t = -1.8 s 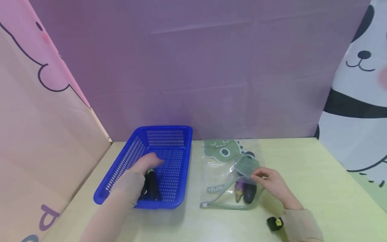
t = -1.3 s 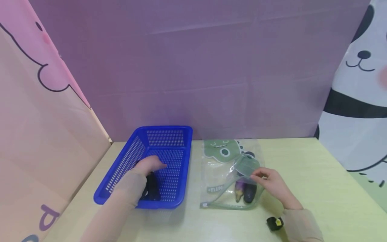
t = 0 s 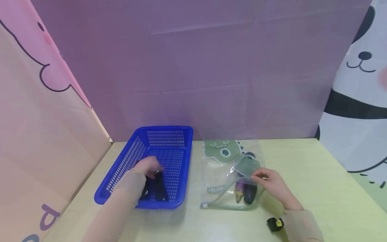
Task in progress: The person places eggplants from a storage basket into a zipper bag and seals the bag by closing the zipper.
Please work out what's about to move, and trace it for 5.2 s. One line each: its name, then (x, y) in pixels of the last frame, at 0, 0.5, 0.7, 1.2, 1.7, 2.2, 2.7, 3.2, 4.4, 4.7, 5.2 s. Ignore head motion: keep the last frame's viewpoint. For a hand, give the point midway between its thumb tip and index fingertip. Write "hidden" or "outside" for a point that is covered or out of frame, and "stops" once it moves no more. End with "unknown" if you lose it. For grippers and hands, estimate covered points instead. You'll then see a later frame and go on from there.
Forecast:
short dark eggplant with green stem: (160, 186) (170, 185) (172, 184) (167, 185) (167, 181) (172, 174) (172, 167) (176, 161) (190, 152) (192, 152) (204, 166)
left hand: (162, 169) (171, 172) (174, 173) (173, 174) (171, 168) (174, 163) (175, 155) (178, 149) (187, 142) (190, 144) (205, 153)

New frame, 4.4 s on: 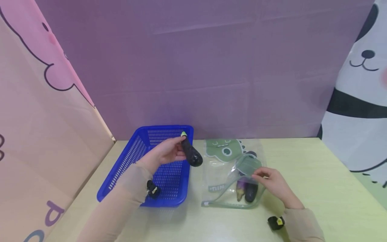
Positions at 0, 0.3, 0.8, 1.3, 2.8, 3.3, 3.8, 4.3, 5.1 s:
short dark eggplant with green stem: (191, 151) (193, 151) (205, 165) (216, 185) (227, 203) (228, 203) (228, 204) (232, 203) (240, 201)
left hand: (189, 142) (192, 143) (206, 152) (222, 170) (236, 187) (235, 188) (235, 190) (235, 188) (238, 186)

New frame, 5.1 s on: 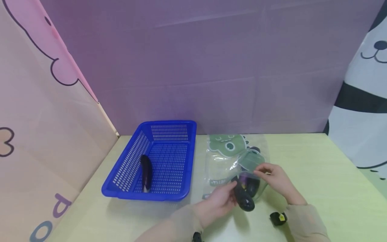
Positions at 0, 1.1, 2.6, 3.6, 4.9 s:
short dark eggplant with green stem: (242, 196) (238, 186) (238, 176) hidden hidden
left hand: (240, 182) (237, 174) (240, 165) unknown

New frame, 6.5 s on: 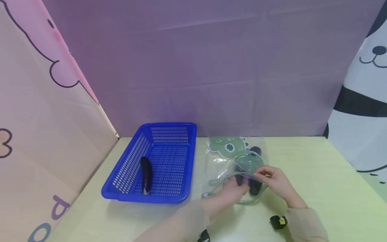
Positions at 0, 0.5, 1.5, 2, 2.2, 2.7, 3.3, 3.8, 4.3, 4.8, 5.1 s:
left hand: (245, 182) (245, 182) (233, 157) (223, 151) (219, 149) (209, 141) (194, 135) (186, 133) (179, 136) (168, 142) (160, 144)

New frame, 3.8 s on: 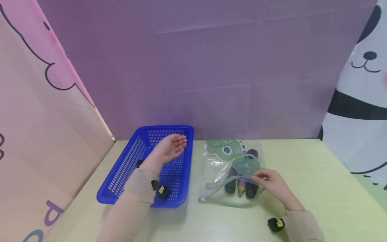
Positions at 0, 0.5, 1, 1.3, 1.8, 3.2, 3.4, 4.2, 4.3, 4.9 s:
long purple eggplant with pale stem: (140, 165) (140, 165) (140, 165) (140, 165) (140, 165) (144, 179) (145, 178) (146, 175) stops
left hand: (183, 136) (176, 139) (165, 145) (157, 147) (149, 148) (152, 165) unknown

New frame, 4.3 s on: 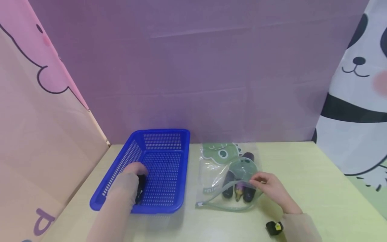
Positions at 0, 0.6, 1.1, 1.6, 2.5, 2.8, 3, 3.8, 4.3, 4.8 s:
long purple eggplant with pale stem: (142, 182) (142, 182) (143, 178) (148, 171) (154, 158) (155, 155) (157, 154) (181, 152) (198, 161) (215, 180)
left hand: (145, 173) (146, 174) (148, 167) (149, 159) (152, 149) (154, 145) (157, 145) (181, 140) (201, 149) (221, 168)

